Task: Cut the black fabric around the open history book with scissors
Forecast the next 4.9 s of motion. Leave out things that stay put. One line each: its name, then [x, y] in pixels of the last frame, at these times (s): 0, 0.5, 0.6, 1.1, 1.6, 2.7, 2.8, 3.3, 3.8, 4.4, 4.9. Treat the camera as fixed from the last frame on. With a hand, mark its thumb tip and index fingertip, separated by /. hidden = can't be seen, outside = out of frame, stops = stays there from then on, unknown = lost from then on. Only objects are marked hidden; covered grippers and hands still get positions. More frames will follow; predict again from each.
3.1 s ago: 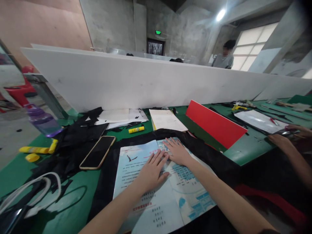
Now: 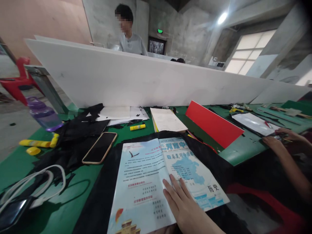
right hand: [173, 204]/[164, 191] [174, 204]/[162, 190] [174, 212]/[162, 192] [194, 156]/[198, 150] [208, 143]/[208, 144] [181, 139]/[178, 133] [174, 141]/[171, 134] [145, 140]/[143, 133] [148, 146]/[146, 137] outside/[151, 197] [165, 223]/[151, 195]

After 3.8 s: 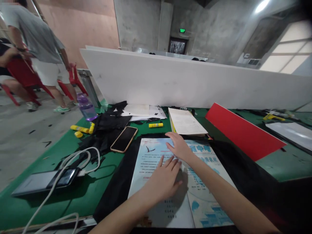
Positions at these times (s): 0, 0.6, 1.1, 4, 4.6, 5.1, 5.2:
red and yellow handled scissors: hidden hidden hidden [224, 147] [233, 134] [207, 133] [202, 133]
left hand: [183, 181]/[182, 163] [142, 225]/[144, 185] [141, 222]/[145, 187] [154, 191]/[157, 175] stops
right hand: [167, 143]/[165, 135] [181, 233]/[168, 193] [181, 222]/[168, 190] [225, 152]/[229, 153] [239, 137]/[244, 135] [209, 133]/[208, 131] [203, 133]/[202, 130]

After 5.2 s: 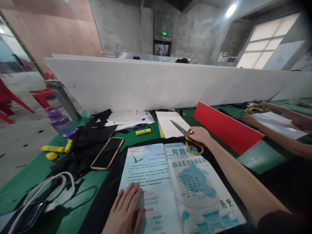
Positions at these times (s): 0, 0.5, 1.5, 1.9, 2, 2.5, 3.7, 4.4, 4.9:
red and yellow handled scissors: [189, 135] [182, 138] [190, 129] [199, 147] [196, 148] [183, 146] [178, 132] [196, 141] [195, 158]
left hand: [142, 209]/[143, 190] [139, 205]/[142, 189] [141, 209]/[143, 190] [152, 198]/[148, 179] [158, 184]/[153, 167] [167, 154]/[165, 145] [166, 153]/[161, 143] stops
right hand: [190, 135]/[189, 132] [185, 136]/[181, 133] [192, 131]/[190, 130] [201, 149]/[199, 150] [199, 151]/[196, 148] [186, 145]/[182, 140] [181, 131]/[181, 130] [198, 142]/[196, 145] [200, 155]/[197, 154]

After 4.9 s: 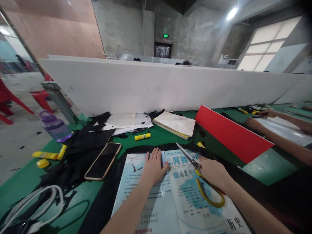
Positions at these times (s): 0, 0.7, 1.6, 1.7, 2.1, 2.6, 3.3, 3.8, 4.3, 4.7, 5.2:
red and yellow handled scissors: [197, 167] [197, 154] [196, 146] [196, 146] [194, 145] [184, 159] stops
open blue history book: [172, 190] [175, 184] [179, 174] stops
large black fabric sheet: [172, 195] [175, 190] [180, 185] [180, 185] [178, 183] [178, 183] [178, 183] [175, 180] stops
left hand: [167, 162]/[161, 151] [168, 156]/[163, 147] [169, 160]/[168, 151] [166, 169]/[164, 159] [137, 179]/[134, 165] [136, 177]/[134, 166] [138, 177]/[137, 165] [139, 177]/[137, 164] [140, 177]/[137, 164] [139, 176]/[137, 165] [139, 174]/[136, 162]
right hand: [203, 165]/[200, 164] [201, 154]/[200, 153] [198, 148]/[199, 147] [199, 148]/[200, 147] [198, 149]/[198, 146] [181, 148]/[180, 144] [140, 145]/[141, 141] [141, 142]/[141, 142] [144, 140]/[143, 139] [141, 141]/[139, 140] [139, 144]/[137, 138]

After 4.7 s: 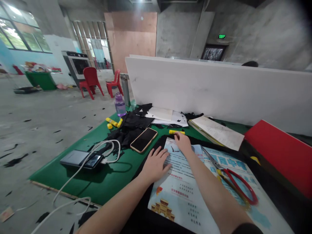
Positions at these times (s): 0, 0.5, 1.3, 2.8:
large black fabric sheet: [205, 190] [204, 189] [204, 189] [204, 200]
right hand: [176, 136]/[174, 134] [173, 137]/[172, 131] [171, 137]/[171, 133] [235, 187]/[233, 183]

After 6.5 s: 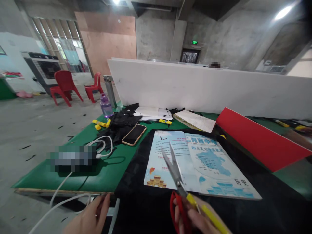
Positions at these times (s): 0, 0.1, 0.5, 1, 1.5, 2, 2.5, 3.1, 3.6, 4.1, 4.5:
red and yellow handled scissors: hidden [192, 175] [192, 129] [176, 117] [163, 118] [159, 120] [157, 122] [154, 123] [155, 124] stops

